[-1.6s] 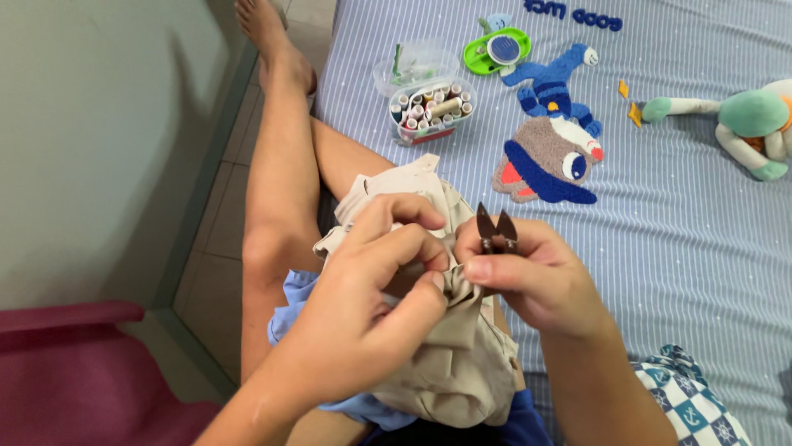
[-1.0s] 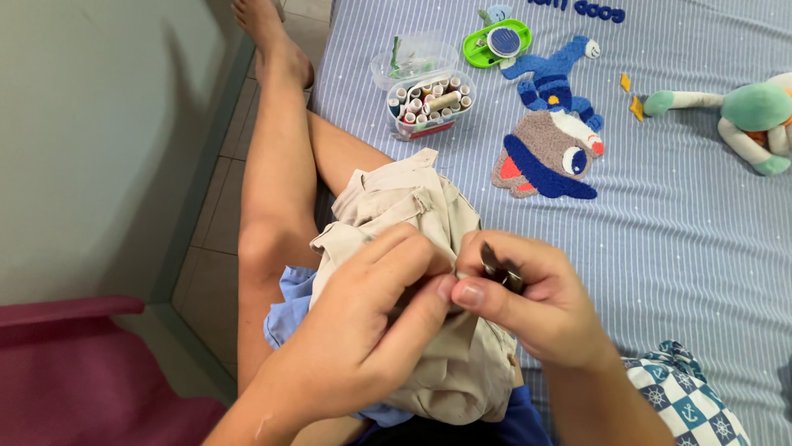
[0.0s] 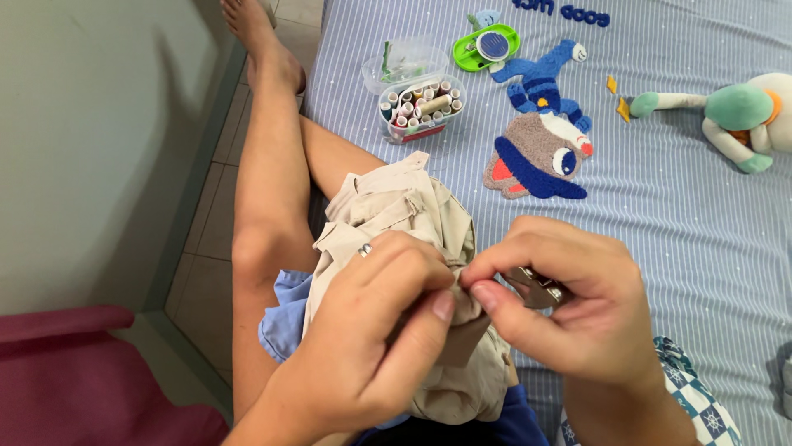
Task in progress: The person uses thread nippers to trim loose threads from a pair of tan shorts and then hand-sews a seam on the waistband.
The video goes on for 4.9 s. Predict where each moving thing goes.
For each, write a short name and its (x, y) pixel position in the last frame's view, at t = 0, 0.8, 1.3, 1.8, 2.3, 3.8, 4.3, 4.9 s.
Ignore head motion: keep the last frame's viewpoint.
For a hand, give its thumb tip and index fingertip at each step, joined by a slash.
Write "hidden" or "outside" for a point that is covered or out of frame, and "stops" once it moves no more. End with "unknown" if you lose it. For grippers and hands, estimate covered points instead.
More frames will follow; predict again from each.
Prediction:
dark metal thread nippers: (540, 285) (540, 208) (512, 261) (538, 215) (487, 199) (597, 131) (569, 159) (434, 187)
tan shorts: (423, 287) (423, 291) (424, 292) (423, 295) (414, 295) (422, 281) (405, 292) (393, 301)
left hand: (437, 313)/(442, 299) (421, 293)/(418, 293) (420, 293)/(418, 286) (422, 288)/(420, 284) (374, 250)/(380, 233) (293, 235)/(317, 246) (279, 236)/(264, 184) (263, 269)/(251, 291)
right hand: (485, 289)/(479, 277) (511, 231)/(494, 229) (462, 280)/(458, 264) (490, 227)/(496, 221) (449, 249)/(448, 225) (575, 137)/(567, 136) (534, 198)/(527, 165) (416, 231)/(398, 220)

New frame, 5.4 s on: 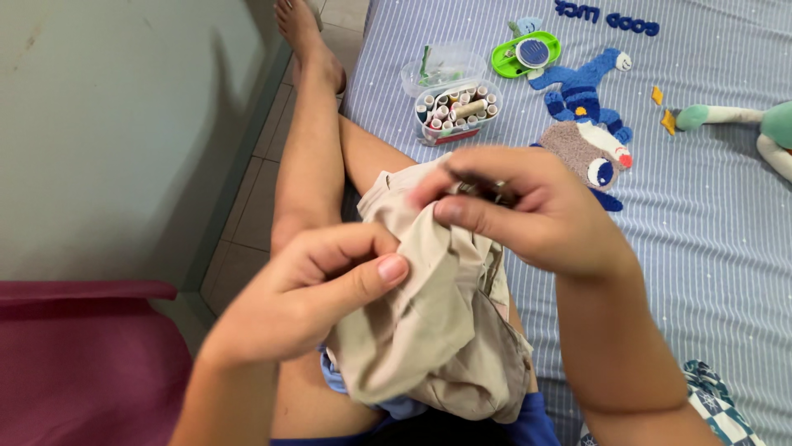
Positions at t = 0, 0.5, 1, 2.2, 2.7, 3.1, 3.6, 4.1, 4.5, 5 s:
dark metal thread nippers: (486, 191) (529, 265) (555, 256) (521, 305) (522, 300) (559, 283) (538, 292) (514, 280) (536, 272) (529, 266)
left hand: (397, 271)/(403, 289) (419, 277)/(425, 299) (419, 286)/(419, 303) (434, 304)/(435, 293) (432, 305)/(436, 295) (449, 309)/(437, 295) (459, 291)/(449, 275) (461, 295)/(454, 276) (456, 279)/(444, 273) (461, 288)/(454, 272)
right hand: (449, 215)/(431, 202) (461, 288)/(465, 267) (516, 257)/(514, 254) (502, 329)/(492, 264) (503, 323)/(486, 262) (500, 298)/(492, 285) (484, 285)/(487, 272) (485, 285)/(491, 259) (488, 288)/(494, 285) (481, 279)/(487, 280)

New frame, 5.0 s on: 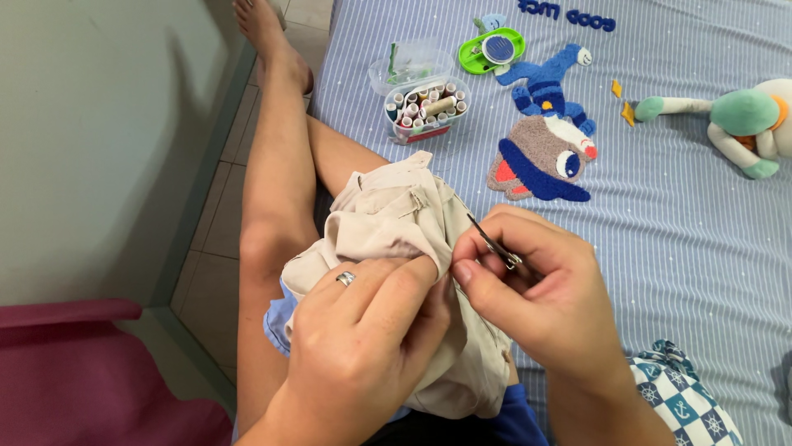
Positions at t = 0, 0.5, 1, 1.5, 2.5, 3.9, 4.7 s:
dark metal thread nippers: (505, 256) (499, 238) (547, 203) (530, 279) (542, 260) (496, 288) (502, 277)
left hand: (440, 280)/(432, 264) (436, 280)/(432, 258) (381, 247)/(395, 213) (380, 281)/(407, 222) (381, 251)/(401, 260) (396, 255)/(422, 271) (393, 250)/(420, 273)
right hand: (460, 272)/(465, 272) (463, 261)/(468, 259) (499, 220)/(508, 187) (461, 281)/(459, 250) (491, 287)/(487, 285) (494, 312)/(490, 281) (500, 296)/(490, 279)

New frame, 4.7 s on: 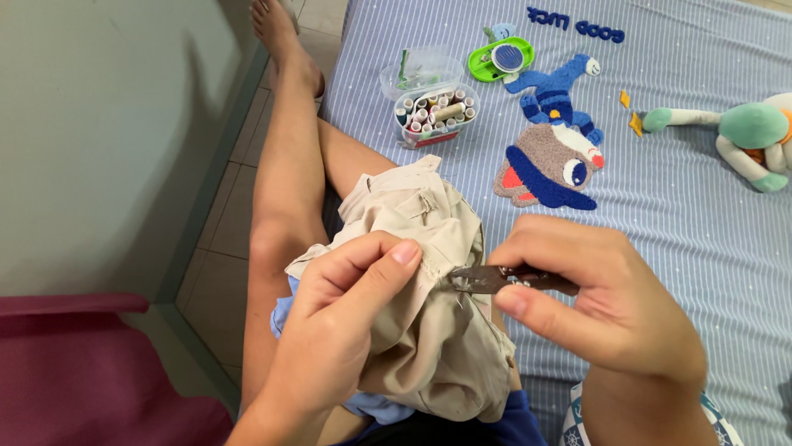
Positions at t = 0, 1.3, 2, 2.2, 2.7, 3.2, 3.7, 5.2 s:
dark metal thread nippers: (510, 280) (559, 233) (532, 213) (526, 212) (521, 241) (490, 258) (509, 252) (469, 210)
left hand: (403, 250)/(429, 273) (397, 244)/(416, 272) (393, 243)/(417, 271) (384, 237)/(411, 256) (379, 236)/(406, 251) (377, 232)/(404, 242) (376, 230)/(403, 248) (412, 278)/(410, 279)
right hand: (508, 298)/(498, 282) (508, 240)/(508, 238) (494, 208)/(504, 206) (493, 220)/(490, 226) (477, 228)/(479, 223) (435, 268)/(441, 249) (456, 250)/(458, 244) (445, 245)/(417, 220)

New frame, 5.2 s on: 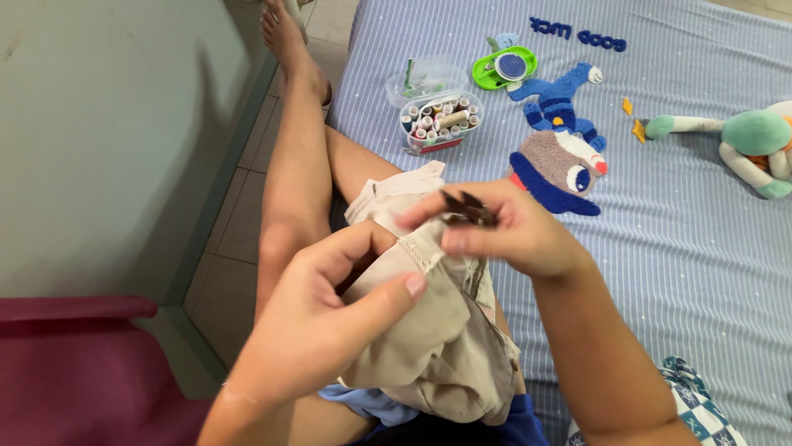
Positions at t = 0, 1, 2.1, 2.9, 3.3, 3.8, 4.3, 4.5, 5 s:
dark metal thread nippers: (470, 212) (503, 249) (675, 288) (659, 272) (642, 241) (536, 271) (569, 238) (573, 237) (447, 339)
tan shorts: (427, 297) (412, 300) (438, 295) (449, 290) (446, 289) (438, 289) (440, 295) (437, 293) (415, 283)
left hand: (414, 278)/(412, 279) (356, 352)/(354, 321) (382, 336)/(375, 310) (383, 286)/(370, 271) (425, 266)/(432, 262) (434, 266)/(456, 270) (431, 271)/(449, 263) (406, 259)/(409, 236) (370, 251)/(371, 215)
right hand: (446, 247)/(419, 222) (453, 269)/(446, 250) (588, 298)/(611, 257) (599, 269)/(603, 258) (591, 245)/(589, 231) (483, 254)/(493, 243) (510, 249)/(527, 196) (517, 254)/(520, 228) (418, 339)/(411, 303)

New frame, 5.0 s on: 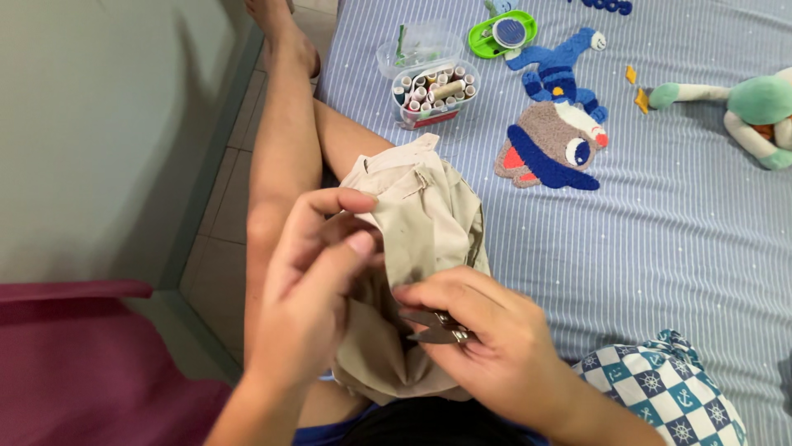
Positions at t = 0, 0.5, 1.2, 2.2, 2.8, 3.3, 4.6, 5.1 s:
dark metal thread nippers: (443, 327) (492, 281) (498, 258) (506, 258) (504, 260) (525, 241) (527, 207) (513, 206)
tan shorts: (411, 270) (413, 274) (419, 274) (418, 274) (420, 276) (421, 277) stops
left hand: (363, 237)/(364, 199) (421, 298)/(406, 198) (426, 307)/(423, 198) (428, 317)/(434, 215) (430, 315)/(441, 213) (427, 310)/(422, 201) (427, 282)/(385, 164) (432, 281)/(390, 162)
right hand: (414, 327)/(406, 290) (502, 288)/(488, 278) (510, 260)/(490, 248) (498, 268)/(494, 266) (496, 271)/(494, 264) (506, 267)/(496, 249) (497, 221)/(497, 204) (484, 210)/(495, 192)

